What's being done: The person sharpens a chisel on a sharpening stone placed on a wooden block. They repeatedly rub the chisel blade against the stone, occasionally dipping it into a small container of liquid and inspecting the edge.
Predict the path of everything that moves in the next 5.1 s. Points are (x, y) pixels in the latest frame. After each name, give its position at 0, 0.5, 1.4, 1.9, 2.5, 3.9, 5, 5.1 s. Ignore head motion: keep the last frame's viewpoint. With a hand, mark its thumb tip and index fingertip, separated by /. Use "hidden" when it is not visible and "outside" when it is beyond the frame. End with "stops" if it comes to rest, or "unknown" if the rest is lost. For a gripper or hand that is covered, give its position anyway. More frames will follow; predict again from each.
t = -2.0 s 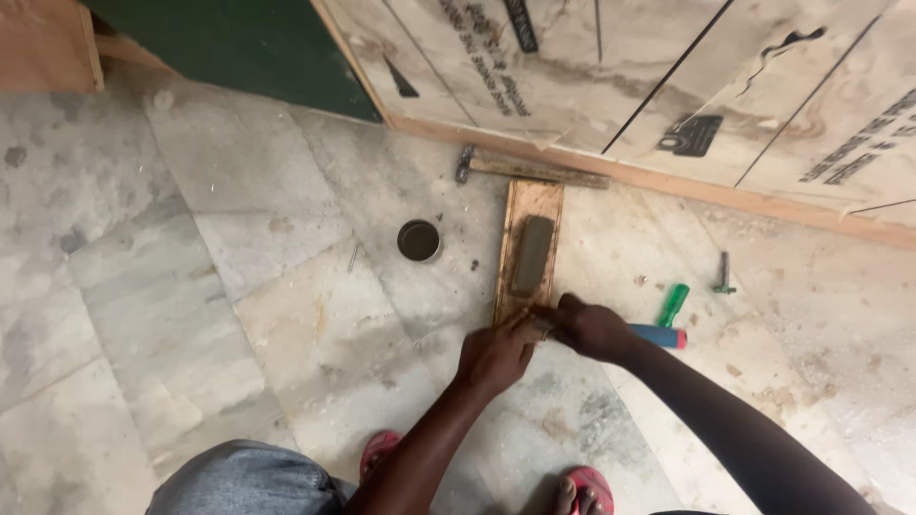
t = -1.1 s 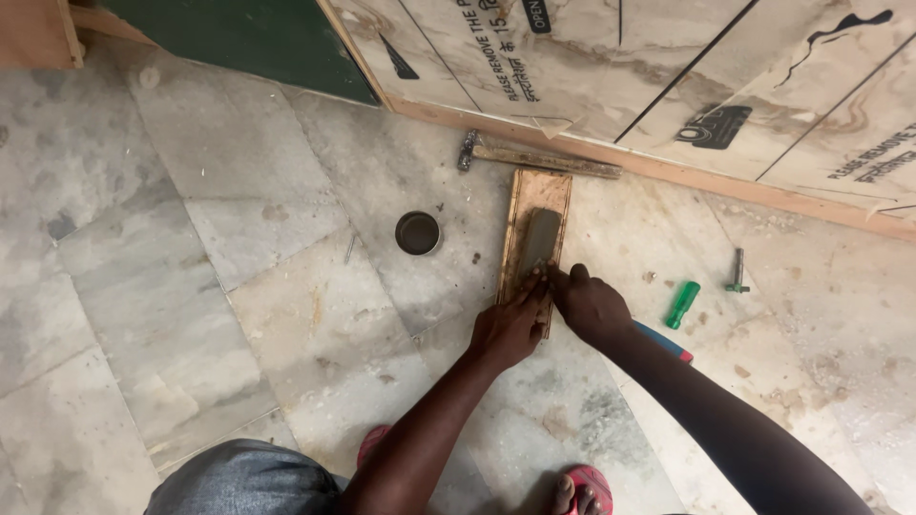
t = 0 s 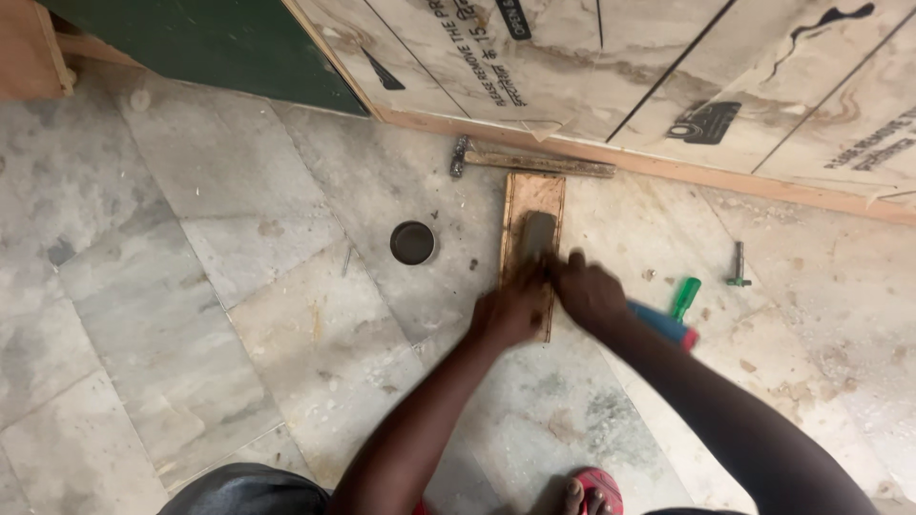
chisel with blue and red handle: (620, 303) (614, 291) (618, 294) (616, 266) (620, 280) (617, 311) (621, 327) (623, 304)
left hand: (538, 315)/(546, 266) (535, 302)/(543, 254) (533, 308)/(536, 250) (535, 276)/(540, 231) (543, 294)/(542, 242) (536, 333)/(542, 283) (541, 342)/(549, 290) (542, 326)/(549, 279)
right hand: (557, 279)/(548, 256) (552, 266)/(544, 243) (552, 266)/(544, 243) (550, 240)/(548, 222) (557, 254)/(551, 234) (556, 299)/(546, 271) (561, 306)/(547, 284) (562, 296)/(547, 276)

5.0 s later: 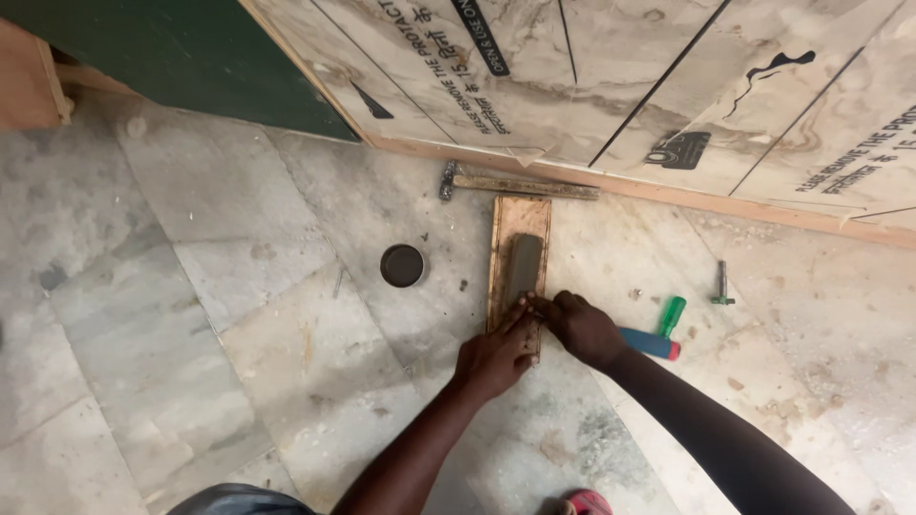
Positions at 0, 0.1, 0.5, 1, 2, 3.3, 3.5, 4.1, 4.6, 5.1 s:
chisel with blue and red handle: (607, 332) (608, 309) (607, 326) (605, 314) (603, 331) (608, 324) (605, 307) (611, 279) (606, 283) (607, 301)
left hand: (528, 347)/(536, 296) (529, 332)/(535, 285) (527, 343)/(536, 296) (530, 336)/(533, 294) (528, 362)/(529, 317) (531, 333)/(538, 283) (522, 320)/(527, 272) (529, 296)/(530, 250) (535, 293)/(533, 241) (534, 304)/(540, 258)
right hand: (548, 311)/(534, 290) (548, 302)/(534, 282) (546, 309)/(534, 290) (546, 303)/(533, 285) (540, 330)/(527, 311) (540, 301)/(534, 279) (539, 290)/(533, 265) (546, 260)/(541, 239) (547, 257)/(542, 238) (549, 271)/(541, 245)

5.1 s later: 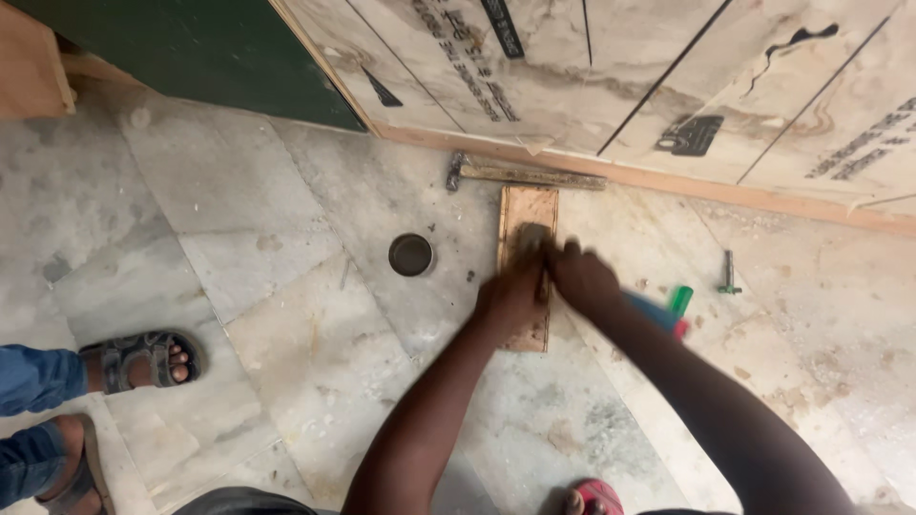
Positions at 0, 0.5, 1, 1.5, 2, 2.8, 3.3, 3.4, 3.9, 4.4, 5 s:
chisel with blue and red handle: (614, 292) (617, 295) (621, 307) (616, 319) (618, 331) (621, 351) (608, 329) (602, 320) (606, 312) (618, 296) (617, 251)
left hand: (542, 295)/(547, 250) (542, 307)/(541, 253) (544, 313)/(545, 259) (535, 317)/(539, 266) (532, 340)/(539, 288) (505, 325)/(516, 297) (570, 304)/(559, 302) (568, 299)/(551, 303) (566, 293)/(556, 291) (526, 329)/(540, 281) (533, 284)/(538, 236)
right hand: (557, 263)/(549, 238) (553, 269)/(547, 249) (557, 282)/(548, 257) (552, 295)/(544, 268) (555, 303)/(542, 275) (556, 316)/(550, 297) (591, 305)/(593, 273) (581, 320)/(608, 270) (579, 316)/(615, 271) (564, 293)/(546, 273) (580, 249)/(550, 227)

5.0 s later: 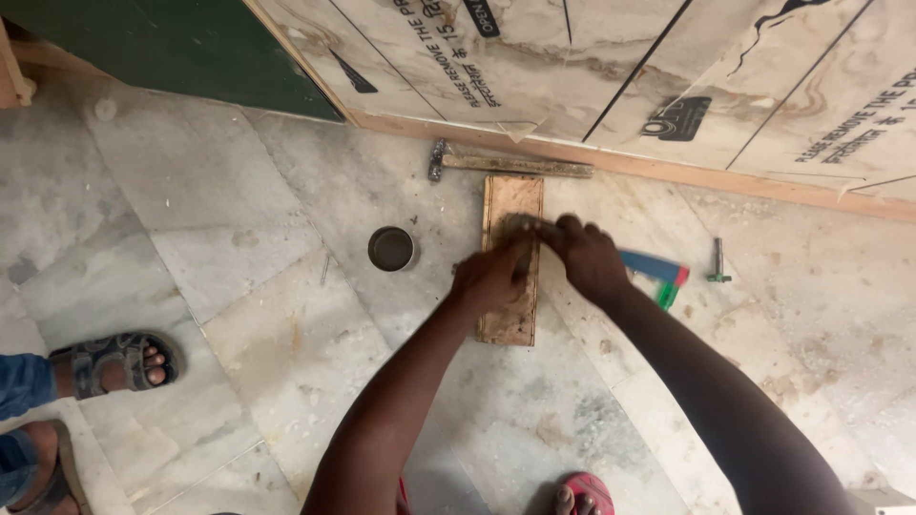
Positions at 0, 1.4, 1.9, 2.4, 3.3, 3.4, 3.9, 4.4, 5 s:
chisel with blue and red handle: (607, 253) (603, 278) (604, 300) (601, 284) (486, 222) (486, 217) (501, 236) (505, 275) (500, 280)
left hand: (522, 286)/(528, 238) (529, 286)/(533, 253) (526, 316)/(530, 281) (533, 301)/(532, 262) (395, 330)/(387, 316) (395, 328)/(388, 314) (397, 313)/(391, 303) (433, 275)/(436, 261) (448, 245)/(450, 240)
right hand: (570, 251)/(540, 229) (558, 268)/(532, 250) (555, 288)/(531, 270) (559, 277)/(531, 253) (434, 236)/(434, 232) (444, 242)/(446, 237) (456, 252)/(459, 244) (453, 269)/(453, 264) (477, 255)/(475, 254)

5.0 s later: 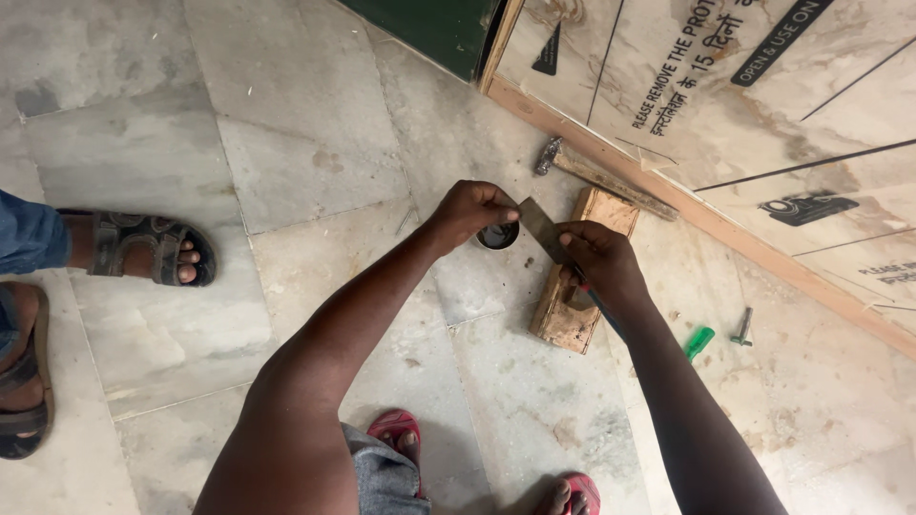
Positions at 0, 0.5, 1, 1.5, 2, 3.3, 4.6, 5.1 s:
chisel with blue and red handle: (575, 269) (584, 293) (596, 304) (652, 339) (706, 361) (770, 364) (761, 374) (717, 340)
left hand: (514, 216)/(514, 212) (486, 224)/(487, 227) (535, 231)/(535, 216) (629, 222)/(624, 215) (688, 236)/(686, 236) (815, 334)/(806, 302) (710, 268)/(688, 271) (702, 229)/(695, 250)
right hand: (564, 239)/(554, 236) (574, 258)/(565, 255) (587, 262)/(574, 260) (658, 295)/(637, 284) (719, 312)/(693, 297) (693, 328)/(771, 290) (688, 350)/(750, 307) (684, 339)/(711, 284)

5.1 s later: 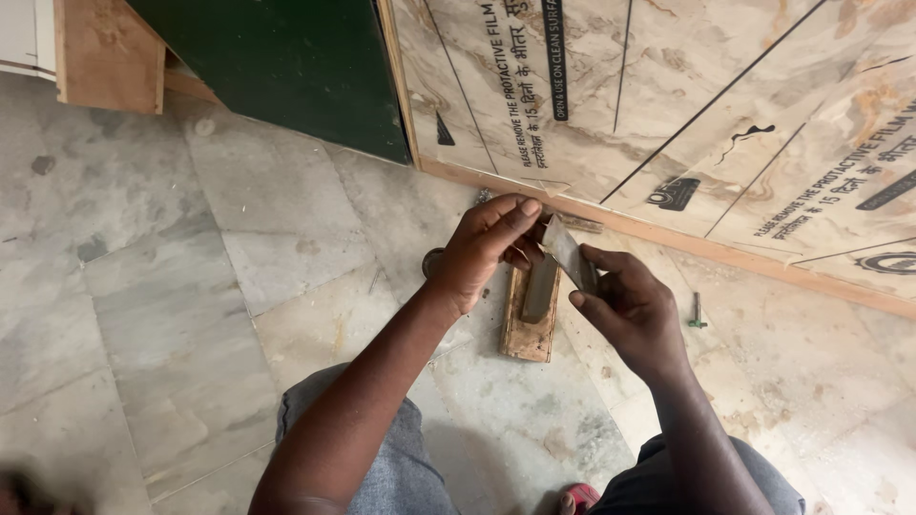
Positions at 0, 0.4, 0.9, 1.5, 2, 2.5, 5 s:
chisel with blue and red handle: (590, 286) (586, 309) (597, 306) (601, 304) (623, 297) (595, 320) (602, 334)
left hand: (530, 206)/(549, 226) (575, 239)/(584, 235) (559, 224)/(566, 231) (568, 222)/(574, 225) (527, 220)/(525, 232) (507, 349)/(518, 313) (611, 347)/(614, 324)
right hand: (577, 296)/(586, 252) (590, 285)/(559, 282) (611, 284)/(580, 270) (619, 277)/(586, 266) (612, 264)/(595, 254) (550, 318)/(544, 299) (608, 377)/(597, 353)

